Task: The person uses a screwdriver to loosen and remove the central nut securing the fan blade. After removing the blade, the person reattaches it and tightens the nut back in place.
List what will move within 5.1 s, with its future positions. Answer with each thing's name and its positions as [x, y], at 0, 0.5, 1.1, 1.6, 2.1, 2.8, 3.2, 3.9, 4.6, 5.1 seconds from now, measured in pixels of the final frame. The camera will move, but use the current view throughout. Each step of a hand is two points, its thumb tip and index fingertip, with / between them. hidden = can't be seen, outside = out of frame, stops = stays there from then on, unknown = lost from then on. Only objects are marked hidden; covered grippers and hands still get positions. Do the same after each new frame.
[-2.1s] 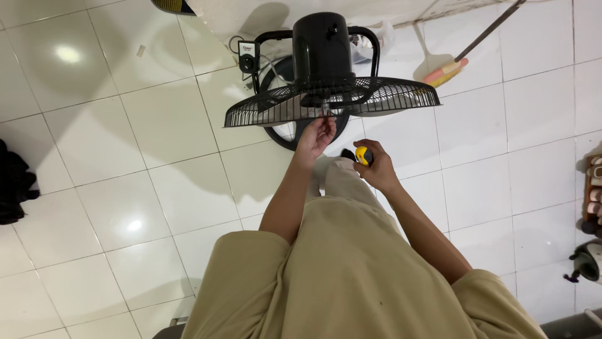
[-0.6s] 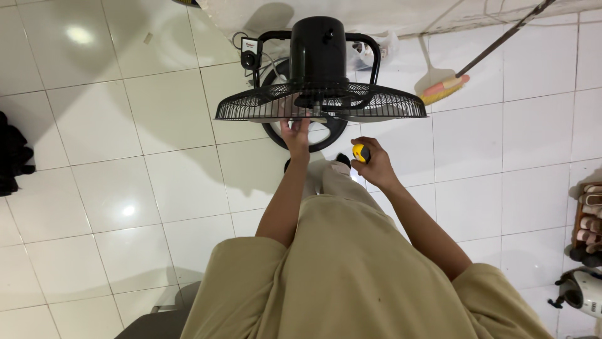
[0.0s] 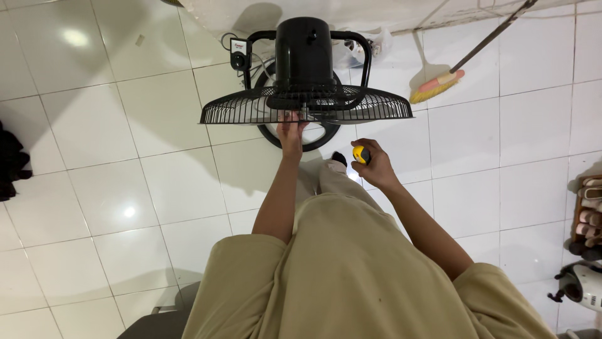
left hand: [294, 115]/[294, 108] [291, 114]/[297, 112] [301, 122]/[297, 112] [304, 121]/[300, 116] [304, 121]/[300, 114] [298, 117]/[298, 111] [301, 117]/[296, 110] [300, 119]/[304, 118] stops

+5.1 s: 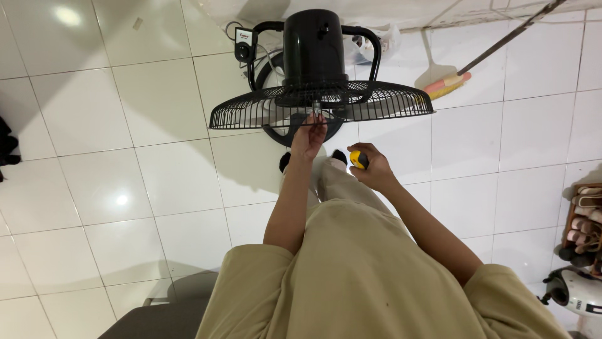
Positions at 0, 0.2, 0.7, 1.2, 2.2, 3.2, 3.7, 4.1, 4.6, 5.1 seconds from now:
left hand: [311, 115]/[315, 115] [308, 115]/[314, 115] [309, 114]/[312, 115] [309, 113]/[312, 118] [307, 113]/[316, 116] [315, 126]/[304, 115] [311, 119]/[308, 106] [313, 117]/[307, 107] [310, 119]/[304, 111] [305, 122]/[299, 114]

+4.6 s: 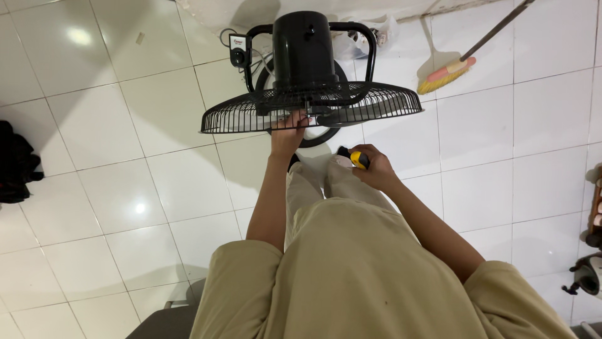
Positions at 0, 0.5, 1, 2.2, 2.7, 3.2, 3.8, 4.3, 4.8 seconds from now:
yellow and black screwdriver: [360, 160] [360, 160] [359, 159] [360, 162] [359, 163] [358, 165] [358, 167] [352, 173] [352, 174]
gray metal fan blade: [309, 117] [307, 118] [308, 119] [305, 128] [303, 138] [307, 128] [315, 128] [326, 127] [331, 131]
left hand: [307, 119]/[301, 112] [304, 122]/[297, 115] [304, 119]/[303, 114] [301, 128]/[297, 121] [293, 134]/[298, 136] [291, 128]/[304, 129] [296, 127]/[310, 126] [308, 124]/[319, 124] [314, 119]/[325, 116]
right hand: [354, 170]/[350, 153] [353, 170]/[349, 154] [354, 170]/[349, 153] [354, 172]/[350, 155] [354, 172]/[349, 156] [352, 174]/[348, 158] [350, 176]/[349, 162] [343, 181]/[341, 168] [343, 182]/[342, 168]

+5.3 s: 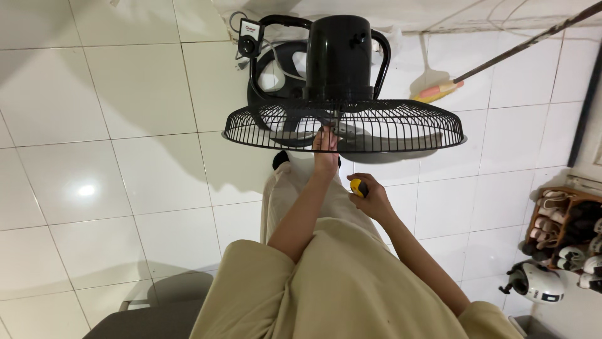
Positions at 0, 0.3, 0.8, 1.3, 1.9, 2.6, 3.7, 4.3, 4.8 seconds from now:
gray metal fan blade: [339, 140] [336, 138] [337, 140] [336, 140] [335, 143] [330, 140] [318, 133] [314, 131] [312, 132]
left hand: [326, 132]/[329, 132] [319, 133]/[329, 130] [324, 129]/[331, 129] [327, 131]/[325, 139] [323, 131]/[327, 128] [336, 134]/[326, 126] [316, 129]/[320, 132] [314, 130]/[318, 134] [312, 133]/[315, 132]

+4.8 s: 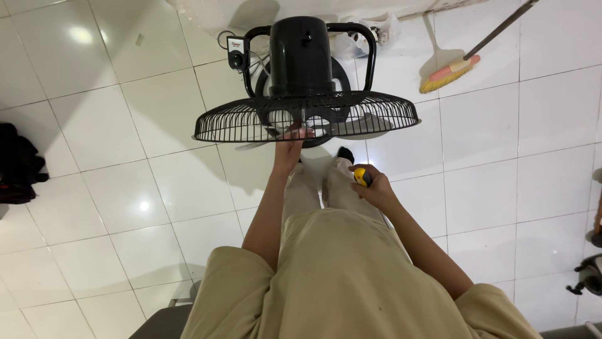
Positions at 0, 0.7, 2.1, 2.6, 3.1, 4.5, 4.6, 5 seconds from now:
yellow and black screwdriver: [363, 177] [363, 179] [361, 178] [357, 178] [357, 177] [352, 158] [352, 159] [353, 163]
left hand: [303, 130]/[308, 129] [302, 132]/[304, 122] [298, 126]/[296, 111] [299, 122]/[303, 112] [300, 123]/[294, 108] [300, 123]/[298, 110] [299, 125]/[298, 110] [302, 127]/[304, 117]
right hand: [351, 185]/[351, 169] [350, 187]/[350, 171] [349, 187]/[349, 171] [346, 187]/[345, 171] [345, 185]/[344, 169] [335, 166]/[334, 150] [336, 166]/[334, 151] [338, 170]/[336, 156]

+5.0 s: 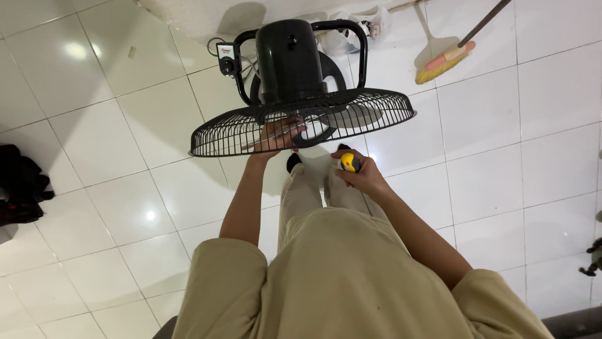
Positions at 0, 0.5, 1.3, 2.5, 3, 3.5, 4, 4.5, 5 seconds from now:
yellow and black screwdriver: [351, 164] [339, 149] [338, 146] [366, 143] [361, 148] [361, 149] [362, 154] [343, 146] [353, 133]
right hand: [335, 172]/[333, 158] [323, 156]/[322, 140] [323, 153]/[322, 137] [357, 126]/[355, 128] [352, 125]/[351, 130] [352, 126]/[352, 131] [346, 138]/[349, 139] [331, 151]/[337, 145] [341, 145]/[344, 130]

